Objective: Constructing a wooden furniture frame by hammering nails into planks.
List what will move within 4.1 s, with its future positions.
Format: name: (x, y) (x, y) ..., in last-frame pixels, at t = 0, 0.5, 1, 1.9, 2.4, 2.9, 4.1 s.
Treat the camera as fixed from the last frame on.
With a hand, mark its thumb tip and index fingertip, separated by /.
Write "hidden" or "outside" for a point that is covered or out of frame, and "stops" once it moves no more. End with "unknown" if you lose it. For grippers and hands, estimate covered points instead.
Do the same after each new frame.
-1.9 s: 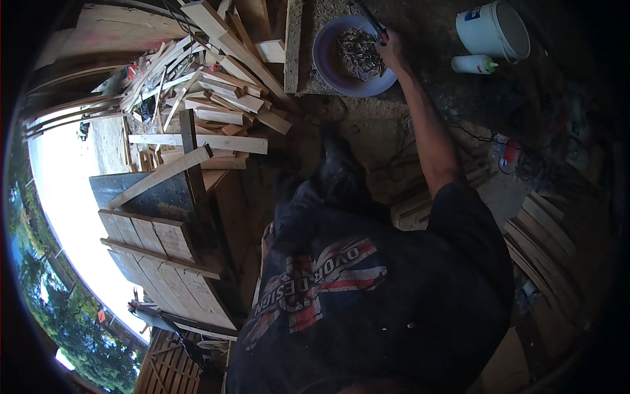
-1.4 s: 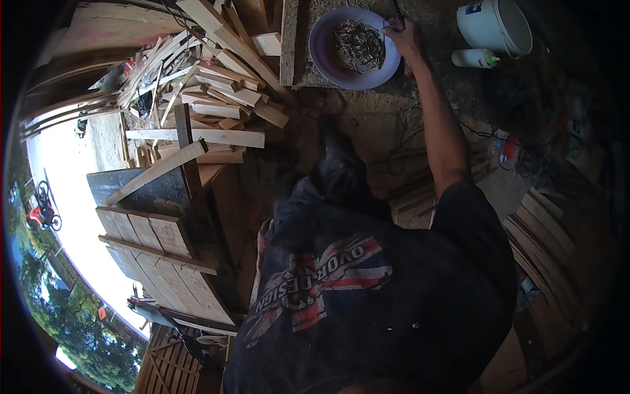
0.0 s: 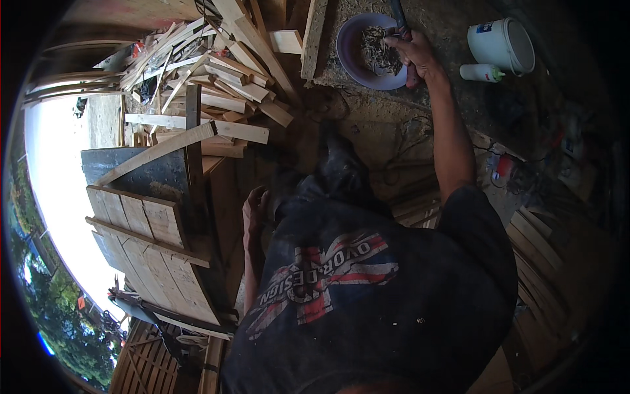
claw hammer with red and black handle: (402, 24) (356, 38) (204, 125) (171, 186) (130, 242) (146, 229) (151, 194)
left hand: (268, 192)/(264, 188) (261, 147)/(262, 140) (213, 182)/(213, 174) (131, 179)/(131, 174) (136, 175)/(136, 171) (135, 173)/(135, 170) (129, 182)/(132, 180)
right hand: (386, 41)/(389, 37) (341, 69)/(342, 58) (216, 171)/(211, 153) (176, 207)/(180, 195) (139, 229)/(135, 222) (155, 236)/(155, 230) (151, 212)/(158, 207)

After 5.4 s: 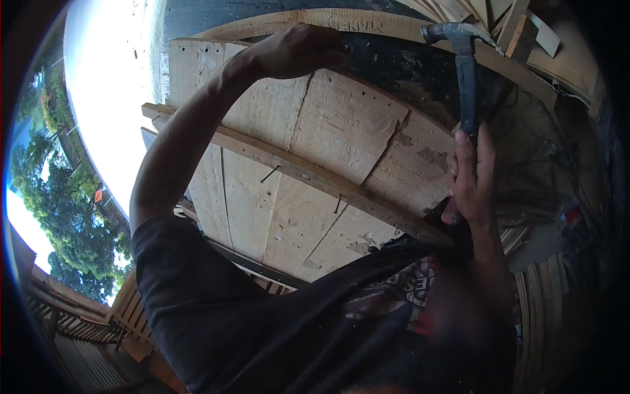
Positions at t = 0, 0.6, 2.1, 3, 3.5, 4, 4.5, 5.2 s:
claw hammer with red and black handle: (468, 103) (321, 130) (470, 107) (534, 139) (394, 118) (452, 117) (538, 166) (532, 186)
left hand: (344, 59)/(341, 56) (367, 71)/(326, 75) (346, 106)/(325, 70) (334, 93)/(326, 55) (320, 92)/(307, 61) (316, 83)/(305, 54) (440, 113)/(404, 108) (436, 101)/(402, 98)
right hand: (456, 131)/(452, 139) (359, 154)/(364, 145) (453, 124)/(440, 128) (529, 121)/(508, 116) (495, 111)/(478, 122) (455, 119)/(448, 140) (531, 173)/(524, 184) (526, 207)/(527, 207)

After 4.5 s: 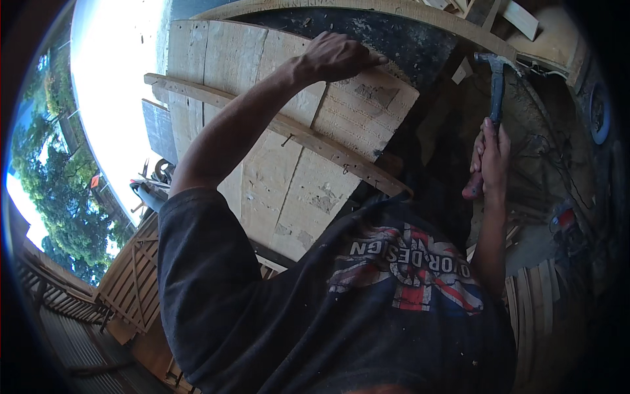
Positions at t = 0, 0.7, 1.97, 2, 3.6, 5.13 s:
claw hammer with red and black handle: (494, 110) (494, 136) (471, 123) (470, 123) (499, 148) (299, 250)
left hand: (384, 64)/(354, 66) (379, 55)/(354, 58) (450, 167)/(433, 158) (449, 168)/(432, 159) (423, 192)/(414, 189) (333, 266)/(335, 260)
right hand: (487, 117)/(483, 132) (489, 157)/(494, 161) (469, 136)/(473, 133) (468, 136)/(472, 134) (503, 163)/(506, 159) (315, 257)/(322, 251)

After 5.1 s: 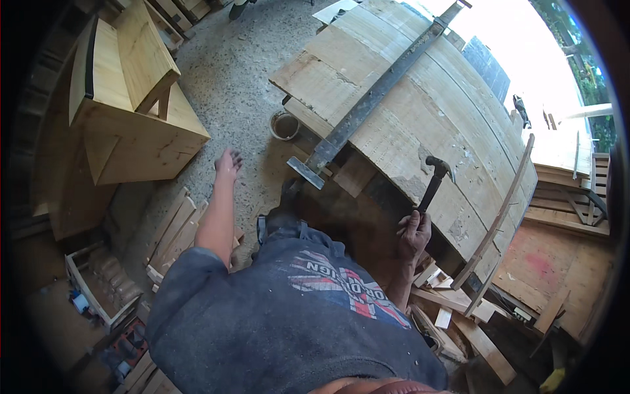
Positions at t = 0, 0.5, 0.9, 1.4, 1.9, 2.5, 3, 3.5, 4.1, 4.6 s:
claw hammer with red and black handle: (429, 194) (414, 89) (359, 58) (329, 94) (311, 100) (493, 65) (458, 145) (454, 144) (435, 148) (439, 191)
left hand: (228, 149)/(235, 151) (328, 35)/(323, 45) (344, 35)/(342, 43) (309, 66)/(305, 73) (304, 69)/(305, 74) (414, 91)/(424, 86) (410, 118)/(423, 113) (410, 122)/(423, 113) stops
right hand: (418, 212)/(412, 215) (385, 106)/(393, 103) (348, 63)/(358, 62) (308, 100)/(326, 96) (297, 110)/(316, 107) (468, 75)/(487, 81) (449, 151)/(454, 156) (449, 155)/(447, 157) (421, 151)/(432, 158) (426, 193)/(429, 201)

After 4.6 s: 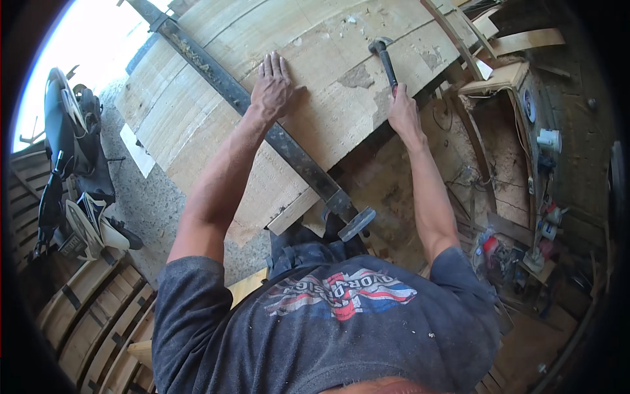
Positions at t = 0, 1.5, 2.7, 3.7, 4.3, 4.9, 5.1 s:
claw hammer with red and black handle: (389, 71) (372, 84) stops
long weathered wooden strip: hidden hidden hidden (495, 226) (470, 213) (480, 240) (499, 246)
left hand: (297, 83)/(277, 57) (209, 200)/(217, 208) (365, 164)/(352, 151) (446, 215)/(442, 195) (460, 202)/(463, 187) (453, 211)/(451, 197) (446, 215)/(443, 202)
right hand: (390, 89)/(397, 86) (339, 198)/(335, 199) (384, 261)/(382, 262) (456, 246)/(452, 246) (469, 195)/(466, 194) (483, 240)/(480, 238) (488, 242)/(484, 243)

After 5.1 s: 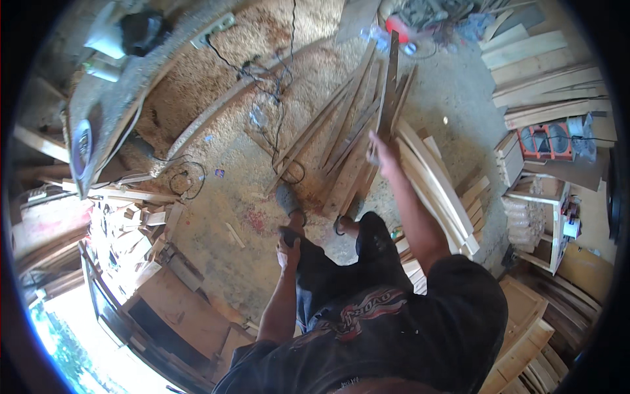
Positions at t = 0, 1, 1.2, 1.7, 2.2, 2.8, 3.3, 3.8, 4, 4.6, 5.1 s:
claw hammer with red and black handle: (184, 389) (184, 389) (184, 389) (184, 389) (158, 389) (195, 388) (188, 389) (192, 390) outside (200, 393) outside
long weathered wooden strip: (388, 94) outside outside outside outside outside outside outside outside stops
left hand: (299, 239)/(281, 236) outside outside outside outside outside outside outside outside stops
right hand: (371, 130)/(374, 135) outside/(274, 392) outside (199, 388)/(181, 383) (166, 385)/(161, 384) (194, 382)/(189, 380) (188, 386)/(187, 382) (190, 384)/(187, 384) (193, 392)/(193, 388) (202, 388)/(202, 383) outside

